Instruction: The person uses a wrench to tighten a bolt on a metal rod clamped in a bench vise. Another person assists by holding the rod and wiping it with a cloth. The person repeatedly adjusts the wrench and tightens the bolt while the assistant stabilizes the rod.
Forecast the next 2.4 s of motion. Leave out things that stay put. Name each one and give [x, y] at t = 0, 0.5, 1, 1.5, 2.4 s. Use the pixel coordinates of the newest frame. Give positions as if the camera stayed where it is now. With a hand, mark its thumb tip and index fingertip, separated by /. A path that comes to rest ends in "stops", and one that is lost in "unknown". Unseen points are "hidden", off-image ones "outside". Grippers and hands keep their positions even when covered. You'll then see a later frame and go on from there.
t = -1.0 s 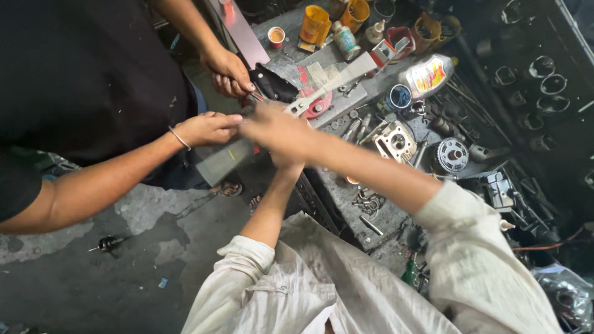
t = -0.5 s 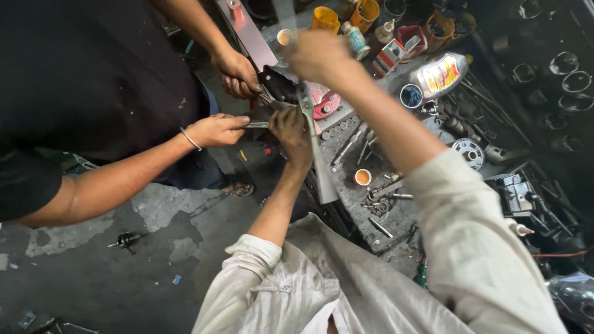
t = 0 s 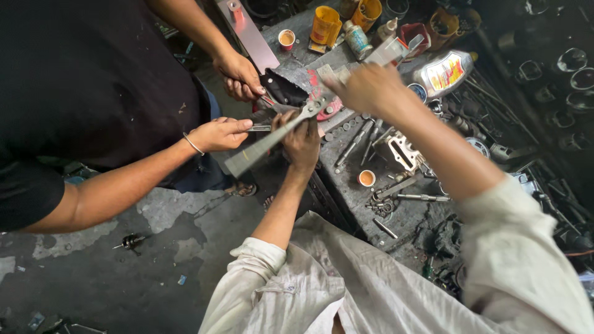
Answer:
long flat metal tap wrench: [313, 108] [319, 112] [316, 109] [352, 141] [444, 249]
left hand: [313, 117]/[310, 112] [315, 119]/[309, 112] [318, 118]/[309, 103] [357, 144]/[364, 135] [452, 241]/[463, 239]
right hand: [321, 84]/[352, 98] [333, 134]/[354, 139] [273, 138]/[257, 118] [385, 171]/[389, 138] [427, 286]/[418, 290]

